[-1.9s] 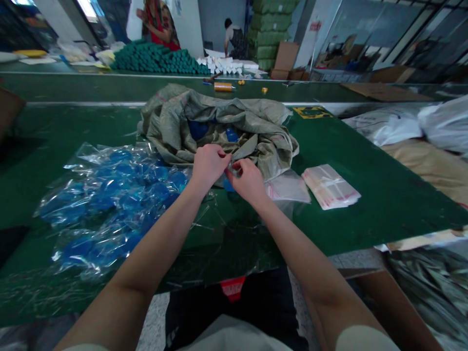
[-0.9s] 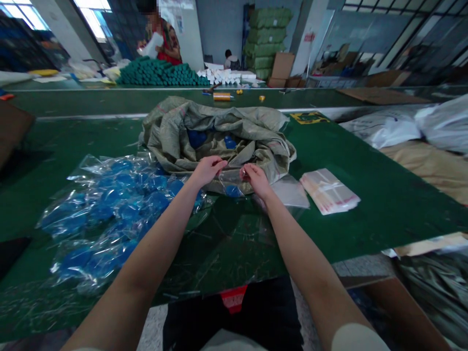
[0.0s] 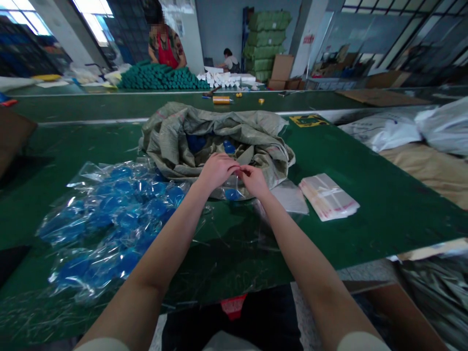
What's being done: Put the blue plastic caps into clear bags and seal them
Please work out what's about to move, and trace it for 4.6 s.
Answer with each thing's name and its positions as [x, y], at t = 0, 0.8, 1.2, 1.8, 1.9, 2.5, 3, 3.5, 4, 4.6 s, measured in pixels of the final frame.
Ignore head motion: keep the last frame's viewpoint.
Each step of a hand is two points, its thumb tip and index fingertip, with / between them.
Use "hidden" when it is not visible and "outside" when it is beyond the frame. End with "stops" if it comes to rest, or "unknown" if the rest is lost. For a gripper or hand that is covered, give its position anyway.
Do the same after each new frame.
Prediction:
left hand: [238, 167]/[239, 169] [227, 162]/[227, 162] [229, 164]/[230, 165] [225, 162]/[226, 163] [225, 162]/[226, 162] [229, 162]/[230, 164] [227, 164]/[227, 164] [224, 176]/[226, 176] [228, 175]/[230, 175] [234, 178]/[236, 175]
right hand: [237, 171]/[234, 172] [230, 164]/[227, 165] [230, 165]/[226, 166] [230, 166]/[225, 166] [230, 165]/[225, 166] [231, 165]/[227, 167] [231, 165]/[227, 167] [230, 179]/[226, 179] [232, 178]/[230, 181] [237, 177]/[233, 180]

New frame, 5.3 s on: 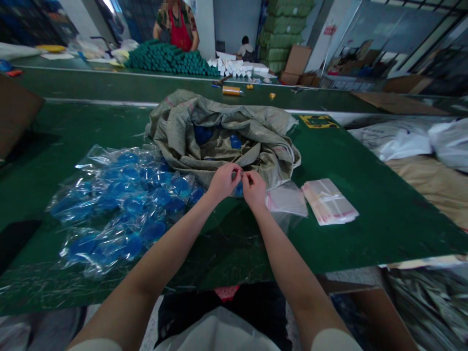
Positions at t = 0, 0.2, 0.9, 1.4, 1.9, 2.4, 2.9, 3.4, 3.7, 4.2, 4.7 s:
left hand: [238, 172]/[240, 172] [233, 164]/[235, 165] [207, 149]/[201, 152] [234, 162]/[230, 169] [229, 170]/[227, 171] [226, 171]/[223, 173] [232, 182]/[231, 181] [229, 183]/[230, 185] [231, 187]/[230, 187] [227, 184]/[226, 187] [228, 179]/[226, 179]
right hand: [245, 175]/[241, 178] [249, 173]/[245, 175] [257, 166]/[254, 168] [253, 162]/[250, 165] [254, 168]/[250, 170] [247, 170]/[245, 174] [248, 169]/[247, 170] [243, 185]/[241, 184] [242, 186]/[241, 188] [249, 184]/[249, 187] [246, 181]/[246, 181]

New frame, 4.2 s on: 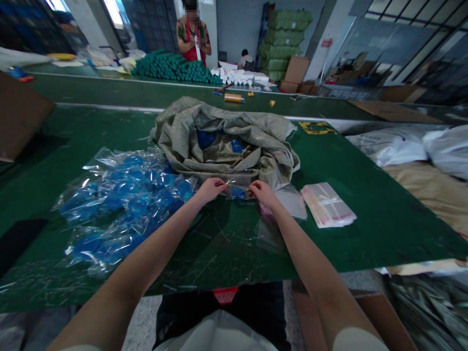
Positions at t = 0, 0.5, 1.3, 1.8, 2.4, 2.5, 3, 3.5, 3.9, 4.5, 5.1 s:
left hand: [229, 187]/[227, 189] [230, 182]/[227, 181] [227, 184]/[228, 182] [226, 186]/[228, 187] [228, 190]/[230, 184] [228, 190]/[230, 187] [226, 193]/[228, 193] [224, 195]/[226, 196] [224, 195]/[226, 197] [223, 194]/[227, 195] [232, 195]/[226, 195]

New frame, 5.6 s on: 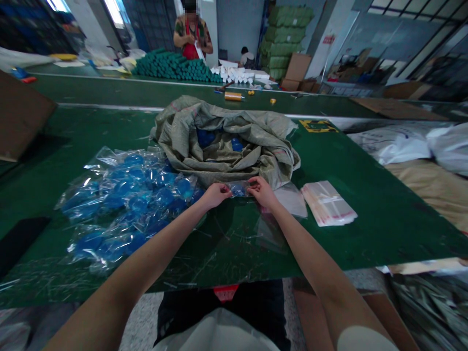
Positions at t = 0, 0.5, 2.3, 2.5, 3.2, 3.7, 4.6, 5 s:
clear self-seal bag: hidden hidden [272, 204] [274, 205] [272, 201] [271, 181] [234, 150] [233, 150]
left hand: [233, 194]/[228, 196] [227, 188]/[220, 190] [239, 198]/[236, 191] [240, 199]/[237, 191] [268, 195]/[264, 194] [262, 183]/[260, 187] [228, 160]/[228, 163] [226, 160]/[225, 162]
right hand: [248, 190]/[249, 183] [242, 190]/[244, 191] [260, 197]/[258, 194] [279, 204]/[278, 209] [283, 196]/[280, 197] [262, 188]/[264, 186] [236, 161]/[235, 150] [231, 163]/[231, 158]

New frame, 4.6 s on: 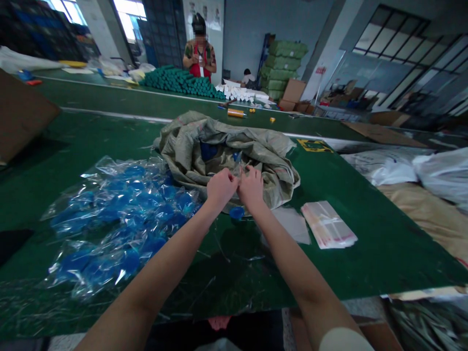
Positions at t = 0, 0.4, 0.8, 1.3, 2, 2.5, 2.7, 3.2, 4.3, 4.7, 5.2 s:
blue plastic cap: [237, 213] [237, 213] [237, 213] [237, 213] [237, 213] [237, 213] [237, 213] [237, 212] [242, 178] [240, 181] [244, 179]
left hand: [232, 178]/[231, 180] [230, 177]/[228, 178] [232, 175]/[230, 177] [231, 173]/[231, 173] [230, 169]/[229, 168] [230, 166]/[228, 168] [231, 163]/[229, 168] [229, 165]/[227, 169] [234, 168]/[231, 172] [237, 170]/[233, 174] [239, 173]/[236, 176]
right hand: [240, 178]/[239, 167] [235, 180]/[234, 175] [246, 176]/[241, 171] [242, 176]/[236, 171] [245, 172]/[247, 161] [246, 174]/[248, 163] [242, 175]/[244, 167] [238, 219]/[233, 207] [242, 183]/[242, 173] stops

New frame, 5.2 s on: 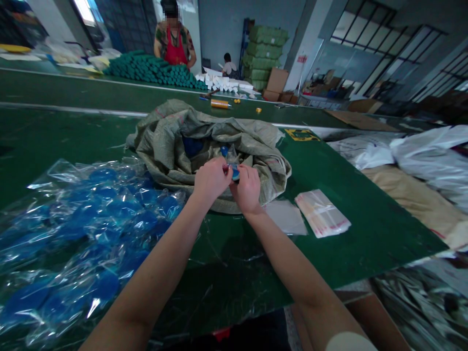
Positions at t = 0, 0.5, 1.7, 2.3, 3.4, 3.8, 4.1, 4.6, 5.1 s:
blue plastic cap: [235, 174] [236, 170] [230, 186] [233, 183] [230, 191] [228, 203] [224, 202] [223, 198] [227, 197]
clear self-seal bag: [232, 163] [234, 166] [230, 182] [232, 180] [229, 187] [227, 199] [224, 196] [222, 194] [226, 194]
left hand: [229, 168]/[226, 172] [230, 171]/[228, 175] [227, 176]/[221, 181] [223, 179]/[221, 181] [218, 174]/[215, 179] [217, 185]/[214, 191] [214, 182]/[214, 186] [211, 178]/[208, 181] [229, 178]/[228, 178]
right hand: [233, 177]/[234, 169] [234, 171]/[239, 165] [239, 172]/[239, 174] [248, 169]/[248, 172] [241, 176]/[245, 183] [238, 188]/[244, 194] [233, 187]/[234, 186] [233, 182]/[230, 183] [232, 179]/[229, 181]

